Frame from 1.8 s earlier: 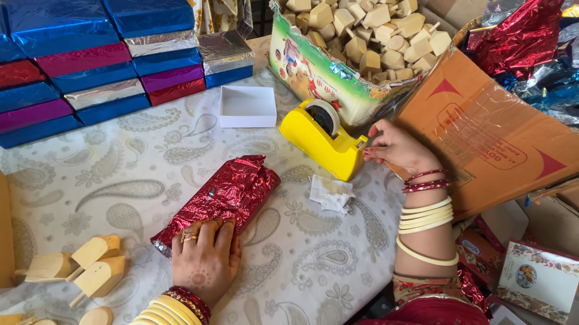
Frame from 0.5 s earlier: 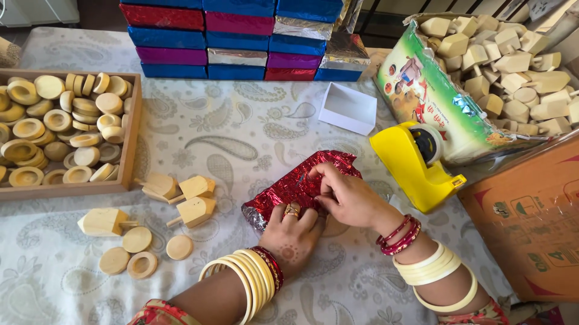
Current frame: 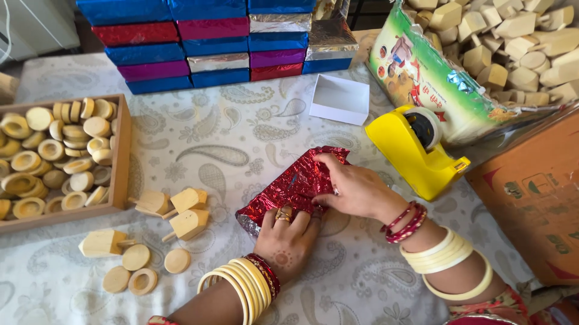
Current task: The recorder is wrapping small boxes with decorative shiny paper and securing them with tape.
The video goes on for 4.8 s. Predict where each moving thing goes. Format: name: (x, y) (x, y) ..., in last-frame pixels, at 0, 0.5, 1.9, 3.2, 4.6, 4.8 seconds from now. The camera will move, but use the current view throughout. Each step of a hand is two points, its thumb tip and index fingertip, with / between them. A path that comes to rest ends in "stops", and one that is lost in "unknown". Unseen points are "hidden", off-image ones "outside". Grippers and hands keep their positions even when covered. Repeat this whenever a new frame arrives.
box wrapped in red foil: (291, 188) (295, 189) (303, 188) (345, 176) (303, 181) (305, 191)
left hand: (307, 237)/(315, 216) (310, 238)/(316, 217) (315, 235)/(300, 207) (316, 225)/(306, 181) (311, 254)/(317, 246) (292, 215)/(266, 191)
right hand: (317, 200)/(317, 155) (316, 198)/(305, 161) (341, 175)/(343, 177) (386, 159)/(395, 140) (319, 223)/(320, 166) (318, 221)/(311, 182)

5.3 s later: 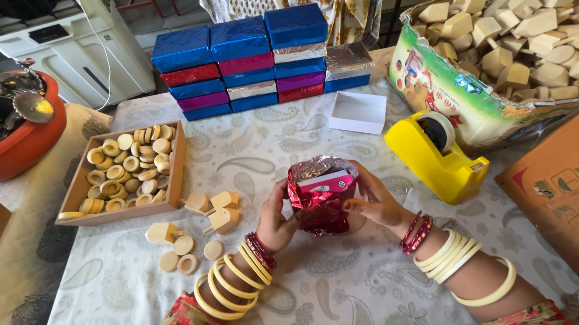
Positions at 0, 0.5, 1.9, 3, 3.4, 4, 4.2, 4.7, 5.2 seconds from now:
box wrapped in red foil: (322, 195) (315, 197) (315, 213) (320, 206) (319, 211) (322, 213) stops
left hand: (307, 209)/(297, 177) (311, 206)/(298, 175) (296, 215)/(302, 201) (314, 203)/(300, 177) (313, 207)/(302, 181) (324, 234)/(308, 186) (316, 229)/(301, 190) (313, 231)/(313, 218) (320, 249)/(320, 240)
right hand: (344, 209)/(332, 164) (330, 227)/(329, 160) (325, 232)/(328, 170) (343, 203)/(328, 162) (335, 203)/(319, 176) (333, 198)/(325, 195) (337, 215)/(317, 189) (338, 221)/(315, 193) (328, 216)/(323, 203)

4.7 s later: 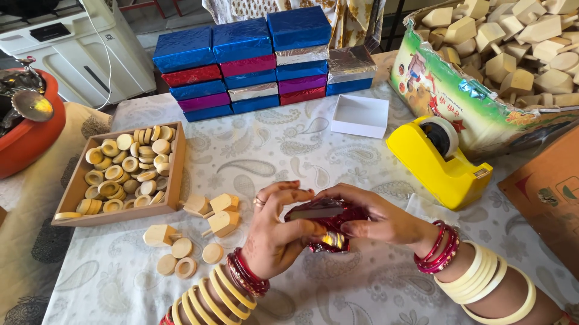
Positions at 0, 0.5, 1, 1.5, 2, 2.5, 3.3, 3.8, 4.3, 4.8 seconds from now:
box wrapped in red foil: (325, 223) (326, 224) (327, 223) (327, 224) (320, 224) (322, 224) (313, 215) (311, 217) (316, 221) (315, 223)
left hand: (317, 238)/(317, 225) (324, 257)/(325, 248) (312, 214)/(314, 204) (309, 212)/(310, 203) (304, 227)/(292, 180) (321, 233)/(315, 199) (312, 215)/(279, 168) (312, 221)/(277, 169) (304, 219)/(290, 182) (282, 204)/(272, 195)
right hand: (343, 229)/(319, 199) (331, 222)/(326, 208) (336, 217)/(328, 210) (325, 224)/(322, 207) (326, 224)/(323, 212) (332, 221)/(322, 210) (340, 219)/(344, 154) (322, 226)/(330, 158) (329, 213)/(326, 167) (328, 216)/(324, 168)

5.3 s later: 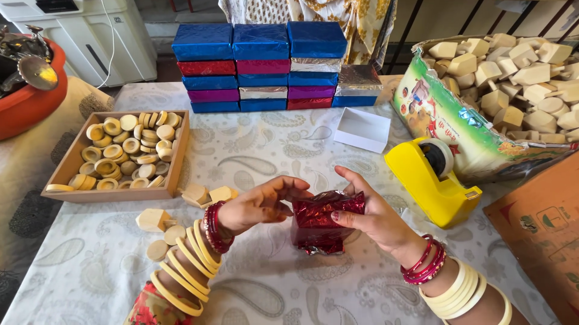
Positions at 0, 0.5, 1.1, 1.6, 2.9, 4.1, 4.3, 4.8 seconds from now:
left hand: (286, 222)/(307, 186) (310, 217)/(318, 193) (319, 211)/(320, 192) (318, 215)/(314, 190) (318, 214)/(309, 184) (317, 214)/(308, 187) stops
right hand: (334, 217)/(334, 171) (333, 216)/(332, 171) (332, 213)/(337, 162) (325, 198)/(308, 182) (344, 216)/(335, 194) (347, 210)/(325, 189) (342, 224)/(317, 193) (367, 193)/(335, 173)

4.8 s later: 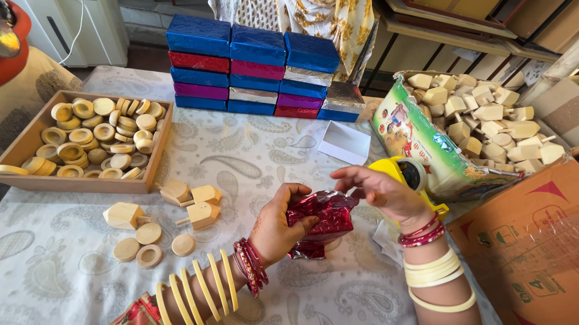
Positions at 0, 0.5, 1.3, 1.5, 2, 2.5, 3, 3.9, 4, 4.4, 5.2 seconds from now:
left hand: (315, 219)/(306, 192) (316, 218)/(306, 193) (313, 228)/(316, 212) (321, 241)/(317, 216) (318, 233)/(315, 222) (316, 232)/(317, 222) (320, 232)/(319, 214) (314, 227)/(307, 199) (311, 226)/(304, 200) (305, 217)/(299, 196) (306, 224)/(304, 209)
right hand: (369, 199)/(333, 179) (345, 215)/(320, 193) (338, 219)/(343, 213) (337, 219)/(341, 213) (344, 237)/(344, 228) (331, 224)/(320, 195) (332, 233)/(323, 203) (335, 231)/(325, 190) (347, 221)/(345, 178) (436, 199)/(446, 179) (445, 201)/(443, 201)

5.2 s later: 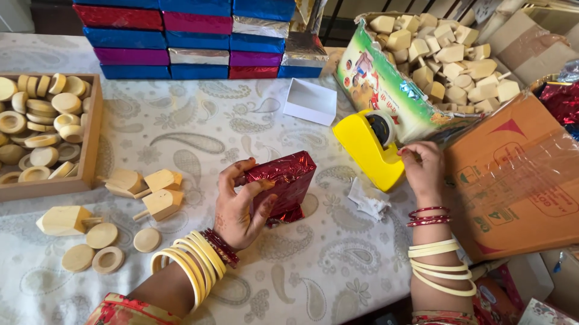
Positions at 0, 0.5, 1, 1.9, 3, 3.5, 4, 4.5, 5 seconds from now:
box wrapped in red foil: (280, 188) (278, 187) (279, 186) (291, 192) (294, 191) (279, 177) (311, 186) (305, 179) (306, 197)
left hand: (270, 197)/(265, 182) (262, 193)/(265, 181) (263, 193)/(267, 180) (283, 222)/(295, 208) (289, 219)/(297, 204) (249, 169)/(232, 150) (290, 201)/(282, 164) (291, 204)/(275, 171) (290, 197)/(291, 184)
right hand: (404, 152)/(402, 152) (417, 161)/(432, 143) (412, 172)/(422, 170) (318, 197)/(330, 184) (314, 194)/(312, 179) (319, 188)/(310, 159) (323, 197)/(340, 152) (343, 199)/(352, 148) (325, 203)/(320, 182)

